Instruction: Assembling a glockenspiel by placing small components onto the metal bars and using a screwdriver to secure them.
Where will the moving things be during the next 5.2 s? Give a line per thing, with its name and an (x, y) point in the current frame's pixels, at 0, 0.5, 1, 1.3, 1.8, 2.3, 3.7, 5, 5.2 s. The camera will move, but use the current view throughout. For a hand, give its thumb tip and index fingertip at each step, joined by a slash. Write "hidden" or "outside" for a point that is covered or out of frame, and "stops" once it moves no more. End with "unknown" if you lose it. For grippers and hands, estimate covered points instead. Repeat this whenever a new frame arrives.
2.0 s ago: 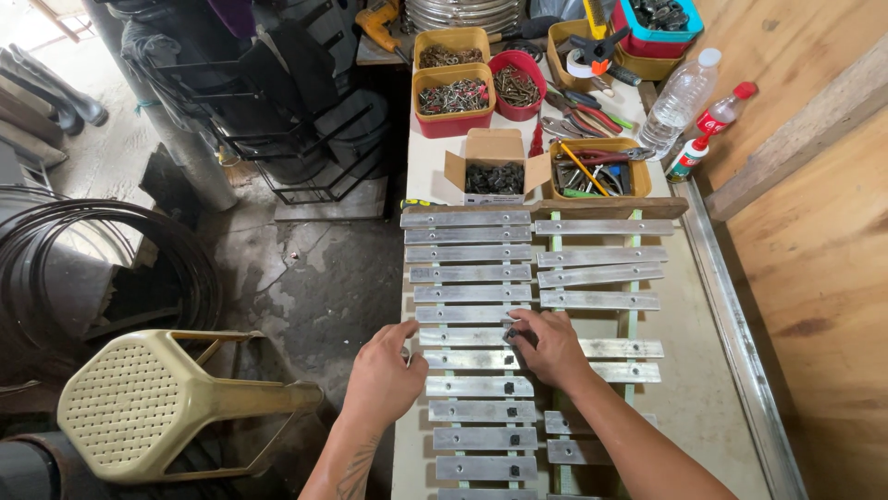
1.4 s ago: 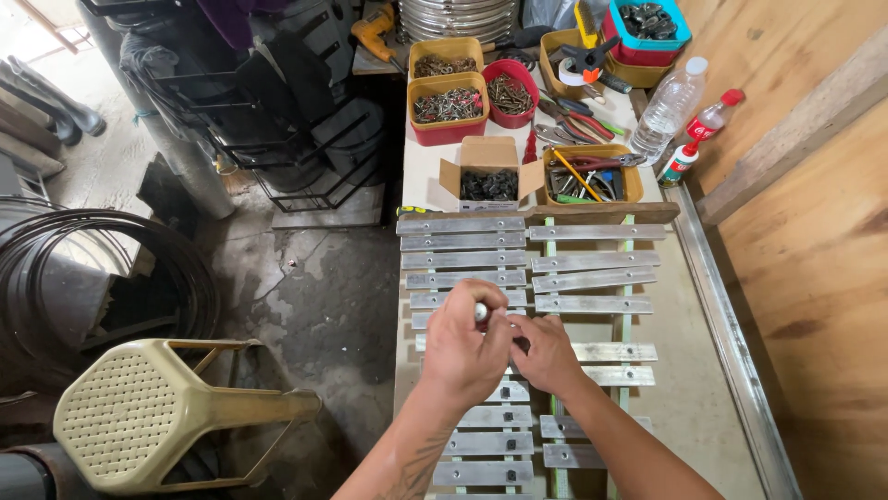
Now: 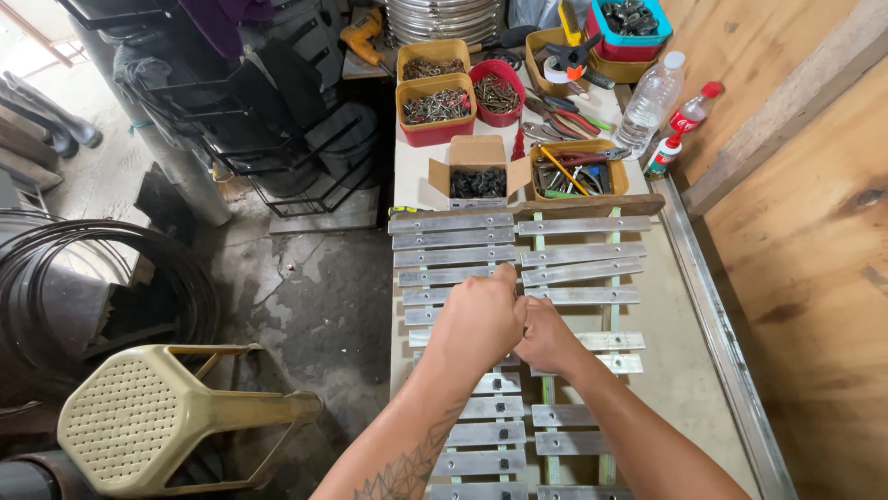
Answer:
left hand: (517, 303)/(503, 300) (519, 304)/(509, 297) (513, 313)/(513, 305) (511, 316)/(517, 314) (536, 304)/(503, 292) (504, 292)/(495, 297) (505, 299)/(508, 302) (510, 307)/(509, 308) (507, 308)/(507, 306)

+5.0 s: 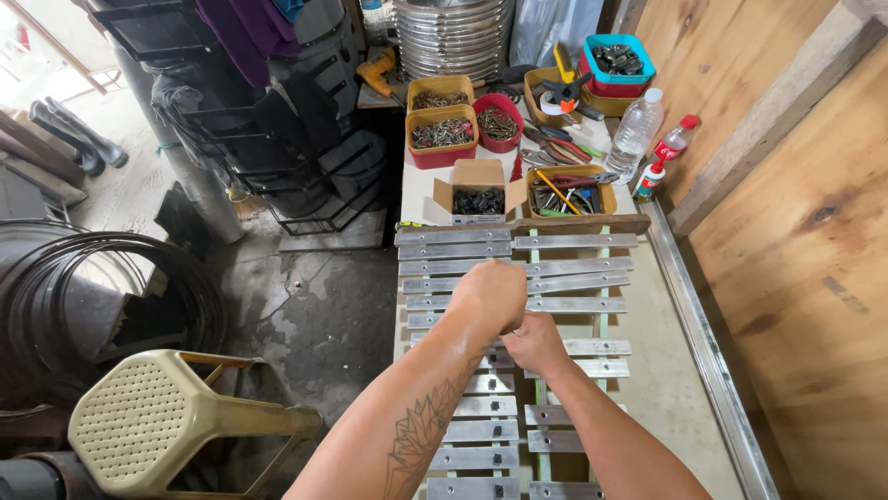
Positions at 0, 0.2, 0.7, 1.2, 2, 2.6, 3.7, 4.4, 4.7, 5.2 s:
right hand: (508, 330)/(508, 339) (508, 332)/(508, 340) (505, 332)/(515, 340) (506, 330)/(502, 336) (505, 331)/(506, 337) (502, 329)/(503, 332) (496, 330)/(500, 329) (491, 325)/(495, 327) (501, 327)/(506, 334) (489, 324)/(494, 325)

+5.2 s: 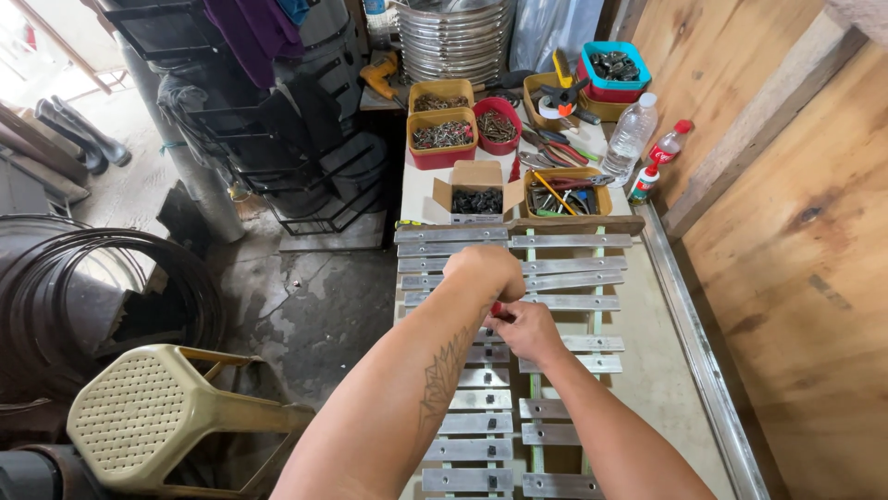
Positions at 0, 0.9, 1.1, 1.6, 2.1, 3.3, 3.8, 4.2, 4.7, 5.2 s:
left hand: (508, 294)/(500, 290) (513, 295)/(509, 301) (507, 300)/(508, 297) (500, 297)/(495, 288) (513, 294)/(508, 295) (506, 288)/(508, 295) (514, 280)/(505, 286) (515, 289)/(510, 294) (515, 299)/(508, 305) (512, 306)/(506, 315)
right hand: (485, 320)/(490, 321) (494, 328)/(501, 329) (496, 325)/(497, 330) (484, 321)/(485, 325) (496, 327)/(505, 330) (491, 325)/(498, 328) (492, 325)/(501, 332) (503, 331)/(518, 330) (495, 333)/(512, 338) (494, 334)/(510, 337)

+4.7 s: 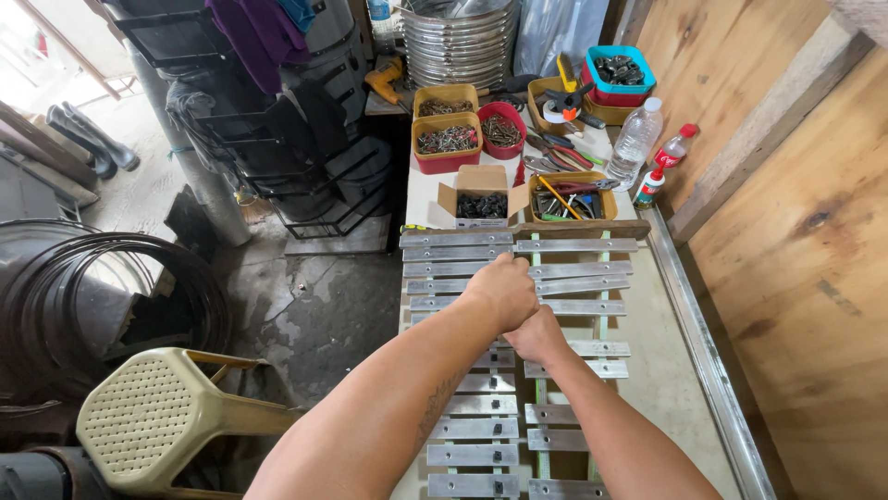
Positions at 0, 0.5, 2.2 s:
left hand: (521, 301)/(514, 308) (518, 309)/(512, 317) outside
right hand: (500, 335)/(518, 340) (500, 336)/(516, 340) outside

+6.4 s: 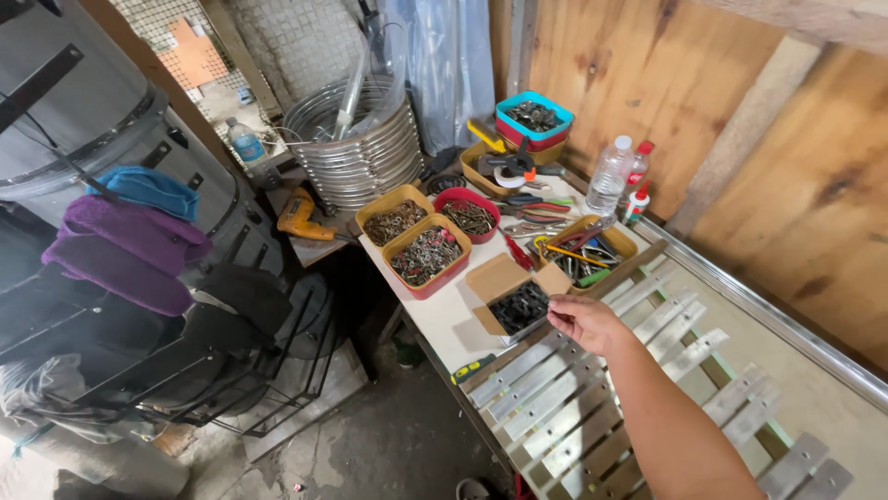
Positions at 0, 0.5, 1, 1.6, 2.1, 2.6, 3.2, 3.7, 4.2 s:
glockenspiel with metal bars: (638, 403) (638, 403) (638, 403) (638, 403) (638, 403) (638, 403) (693, 457) stops
red-handled screwdriver: hidden hidden outside outside outside outside (463, 367) (466, 348) (464, 336)
small black fastener: (549, 301) (672, 394) outside outside outside (562, 492) outside hidden hidden
right hand: (550, 304)/(551, 298) (686, 408)/(683, 392) outside outside outside (559, 474)/(553, 474) outside unknown

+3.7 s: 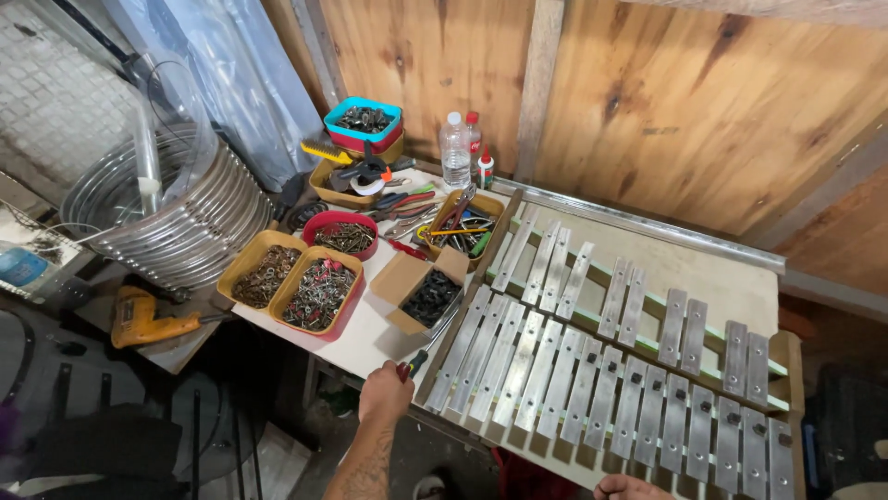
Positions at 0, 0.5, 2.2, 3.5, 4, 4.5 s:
glockenspiel with metal bars: (610, 354) (615, 360) (608, 363) hidden (588, 360) (598, 361)
left hand: (408, 381)/(395, 378) (399, 363)/(390, 361) (430, 394)/(425, 398) unknown

